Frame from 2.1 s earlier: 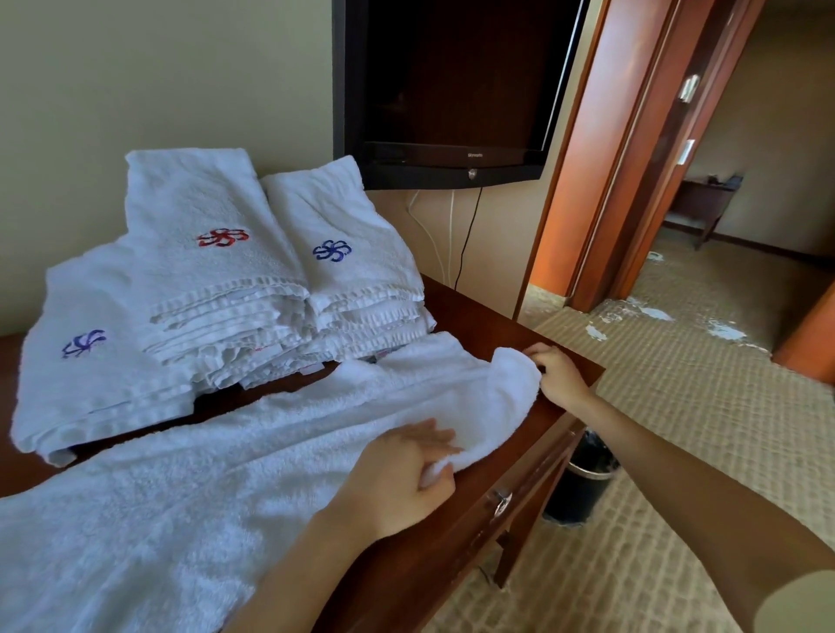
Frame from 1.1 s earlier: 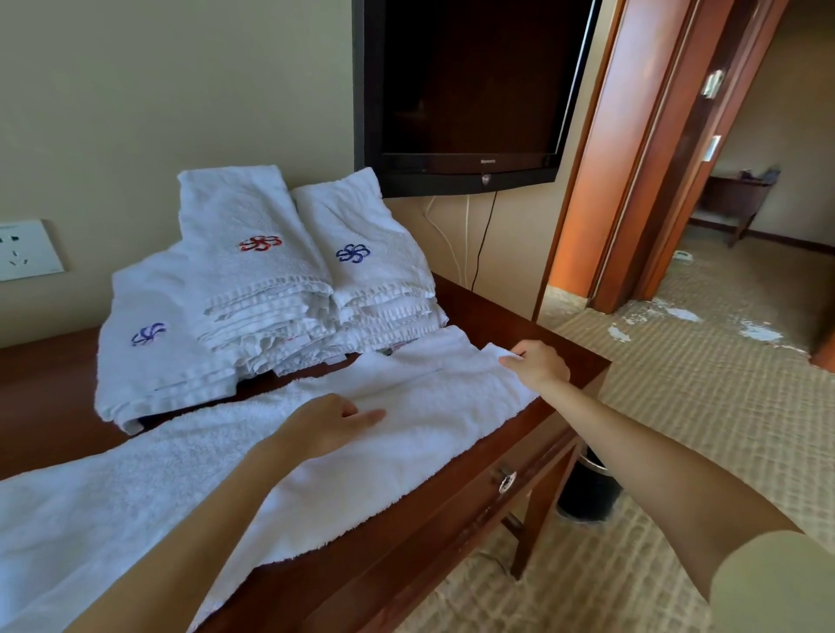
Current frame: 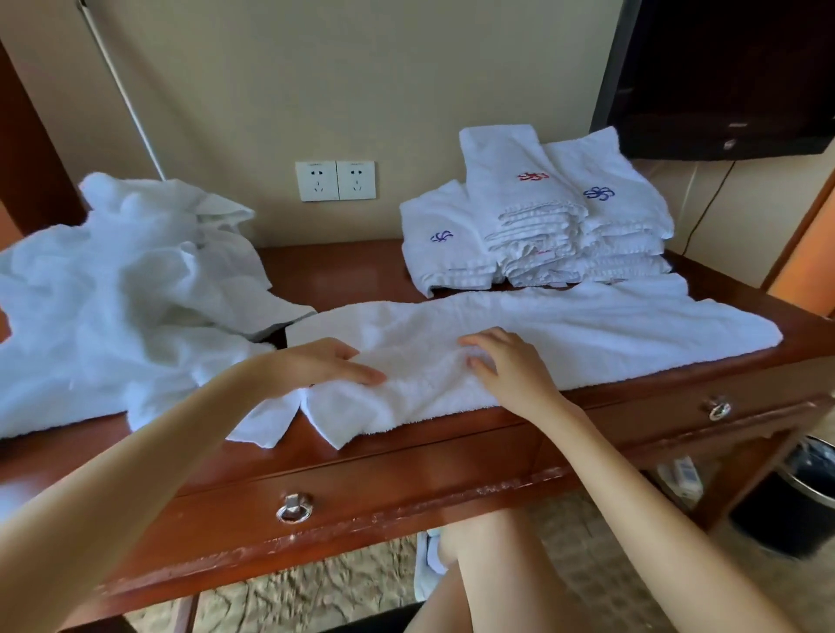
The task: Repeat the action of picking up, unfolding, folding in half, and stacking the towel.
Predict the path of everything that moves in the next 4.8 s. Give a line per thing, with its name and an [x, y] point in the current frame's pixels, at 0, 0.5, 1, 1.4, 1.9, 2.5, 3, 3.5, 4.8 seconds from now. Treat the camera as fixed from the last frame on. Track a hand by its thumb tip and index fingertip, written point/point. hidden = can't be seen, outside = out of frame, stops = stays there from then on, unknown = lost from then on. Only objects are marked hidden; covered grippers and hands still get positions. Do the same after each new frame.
white towel with red flower logo: [541, 342] [538, 339] [536, 347] [522, 353] [527, 354] [528, 354] [528, 354] [524, 347] [530, 360]
left hand: [397, 376]/[372, 383] [340, 322]/[321, 306] [356, 386]/[321, 331] [326, 405]/[332, 355] [292, 368]/[323, 335] [320, 371]/[315, 357] [296, 403]/[298, 370] [317, 324]/[326, 295] [333, 391]/[319, 390]
right hand: [472, 355]/[459, 338] [450, 375]/[446, 346] [384, 418]/[381, 370] [363, 429]/[369, 356] [405, 407]/[386, 378] [401, 377]/[398, 376] [413, 360]/[409, 345] [393, 314]/[388, 307] [459, 385]/[443, 377]

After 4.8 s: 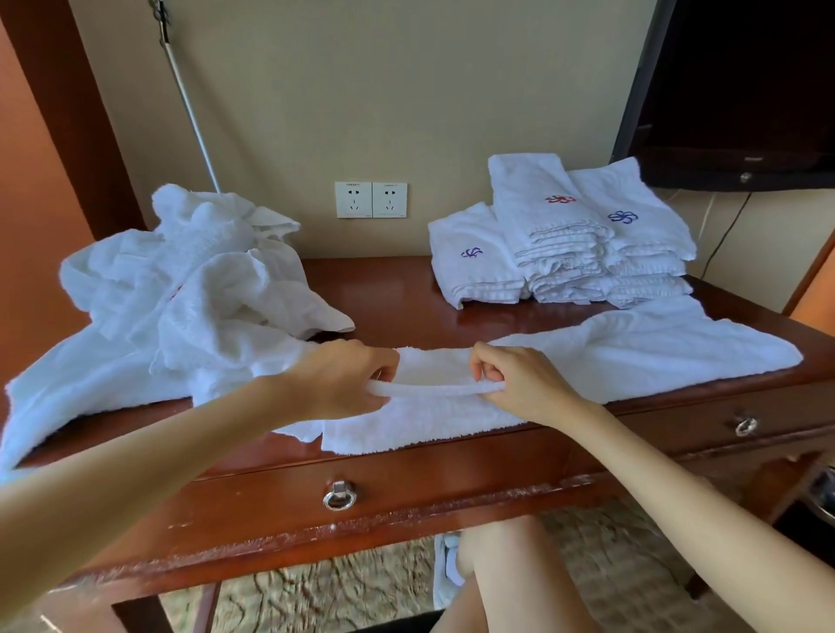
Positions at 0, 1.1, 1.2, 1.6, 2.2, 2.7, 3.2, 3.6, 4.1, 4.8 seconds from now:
white towel with red flower logo: [568, 362] [573, 354] [571, 352] [562, 354] [560, 355] [530, 351] [531, 374] [575, 377] [548, 359] [539, 359]
left hand: [381, 385]/[372, 381] [346, 369]/[342, 333] [338, 365]/[335, 332] [347, 357]/[340, 324] [319, 343]/[340, 324] [473, 341]/[470, 320] [594, 329]/[562, 313] [625, 322]/[603, 326] [633, 334]/[671, 313] [617, 361]/[633, 340]
right hand: [496, 386]/[483, 377] [463, 376]/[455, 346] [463, 375]/[455, 345] [378, 380]/[377, 341] [356, 388]/[348, 357] [512, 357]/[506, 341] [623, 332]/[615, 325] [652, 318]/[643, 310] [675, 318]/[661, 286] [706, 308]/[697, 313]

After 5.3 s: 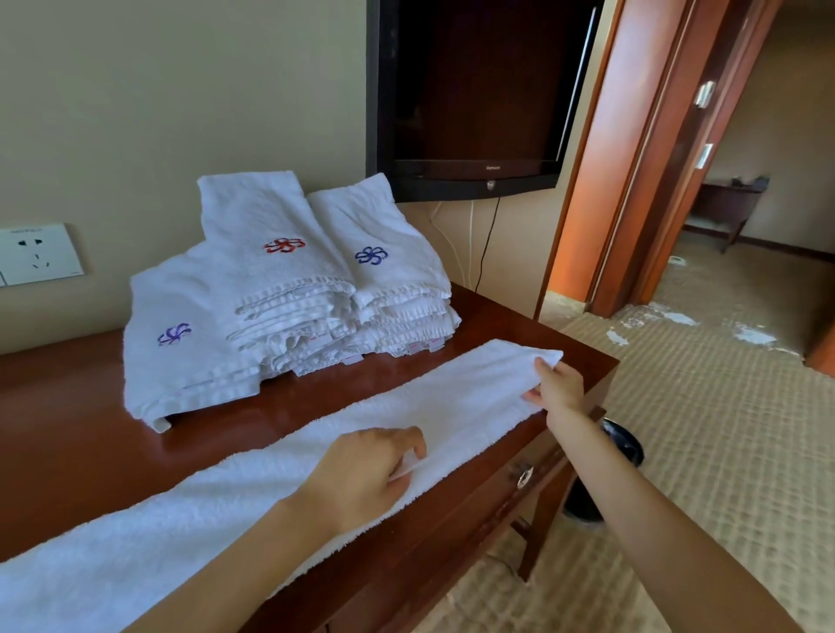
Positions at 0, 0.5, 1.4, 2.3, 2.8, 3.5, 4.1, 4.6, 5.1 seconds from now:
white towel with red flower logo: [287, 483] [278, 494] [216, 535] [146, 603] outside outside outside outside outside
left hand: [406, 460]/[427, 446] [429, 480]/[437, 457] [312, 497]/[323, 432] [38, 594]/[62, 581] outside [63, 583]/[85, 506] outside/[123, 513] [117, 497]/[131, 492] outside
right hand: [537, 361]/[529, 361] [543, 381]/[555, 377] [510, 369]/[529, 372] outside/[31, 604] [302, 556]/[256, 492] [102, 564]/[99, 510] [254, 472]/[293, 428] [230, 428]/[237, 400] [95, 599]/[133, 504]

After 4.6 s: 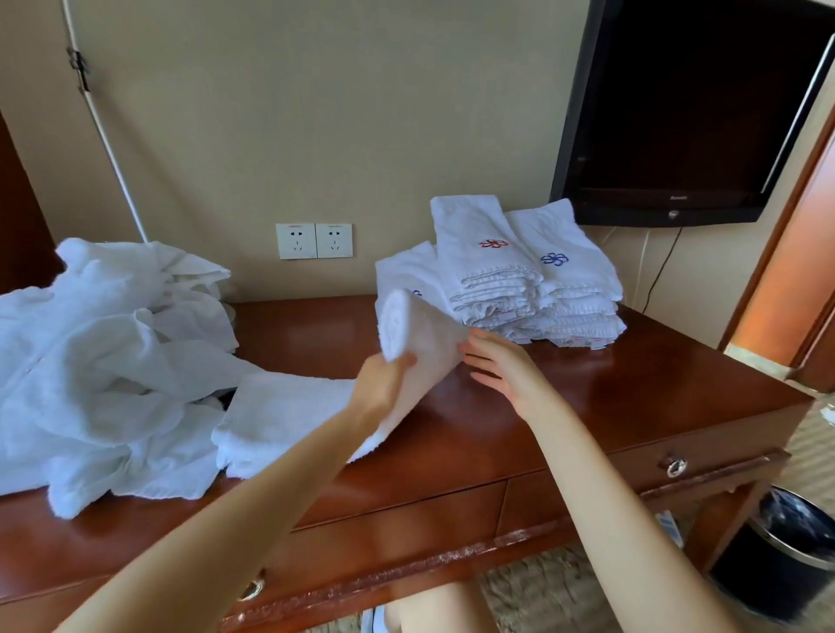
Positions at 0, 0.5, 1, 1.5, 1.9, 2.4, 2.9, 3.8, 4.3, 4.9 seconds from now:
white towel with red flower logo: [352, 398] [398, 320] [379, 417] [412, 244] [495, 236] [473, 230] [473, 221] stops
white towel with red flower logo: [124, 392] [124, 392] [124, 392] [124, 392] [124, 392] [124, 392] [124, 392] [124, 392] [99, 396] [324, 413]
left hand: [414, 355]/[411, 362] [349, 251]/[379, 250] [340, 357]/[342, 360] [374, 163]/[386, 166] [484, 226]/[484, 230] [465, 228]/[449, 217] [458, 249]/[435, 237] [199, 446]/[203, 412] [176, 447]/[136, 401] [170, 437]/[166, 421]
right hand: [467, 339]/[466, 330] [426, 380]/[417, 364] [422, 416]/[413, 406] [452, 248]/[450, 236] [501, 233]/[507, 250] [501, 231]/[514, 236] [520, 275]/[528, 268] [285, 415]/[277, 401] [194, 396]/[203, 354] [467, 363]/[451, 372]

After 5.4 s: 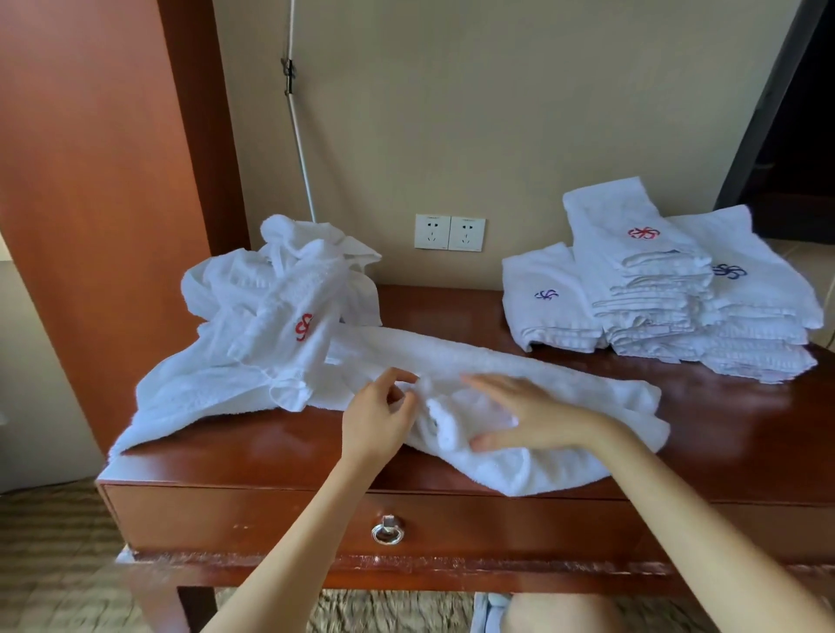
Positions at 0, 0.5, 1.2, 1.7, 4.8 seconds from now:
white towel with red flower logo: [502, 411] [566, 396] [582, 390] [608, 390] [535, 412]
left hand: [413, 390]/[418, 383] [380, 396]/[373, 365] [504, 390]/[515, 379] [492, 287]/[476, 304] unknown
right hand: [474, 442]/[463, 378] [616, 410]/[630, 413] [694, 442]/[647, 402] [801, 422]/[768, 411] [729, 418]/[725, 383]

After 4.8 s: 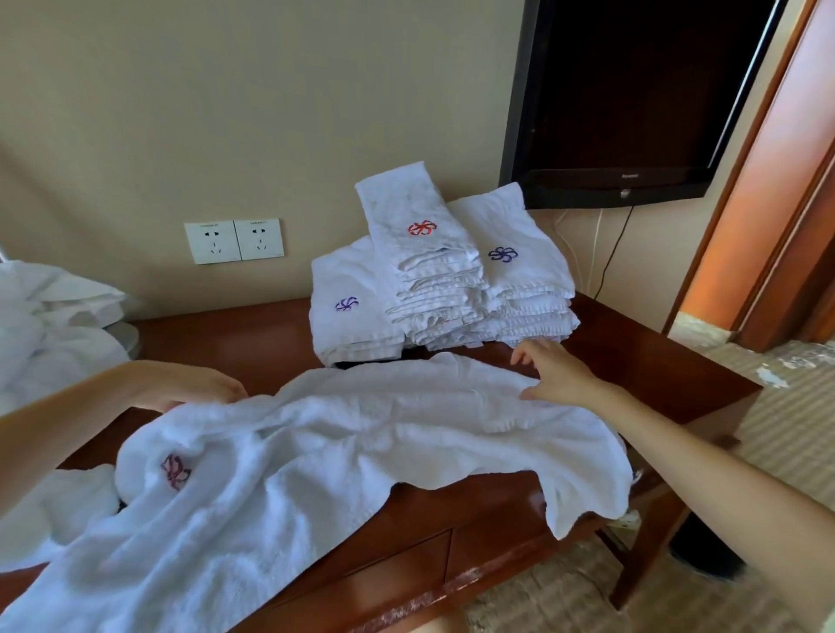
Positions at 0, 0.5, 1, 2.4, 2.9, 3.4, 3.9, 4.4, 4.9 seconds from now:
white towel with red flower logo: [339, 450] [333, 493] [371, 544] [382, 472] [405, 481] [404, 490] [380, 469] [392, 459] [362, 477]
right hand: [517, 399]/[511, 366] [522, 414]/[518, 420] [625, 375]/[637, 369] [596, 352]/[585, 343] [538, 349]/[564, 351] [541, 352]/[566, 347] [585, 380]/[597, 367] [676, 420]/[695, 409] [626, 523]/[582, 538]

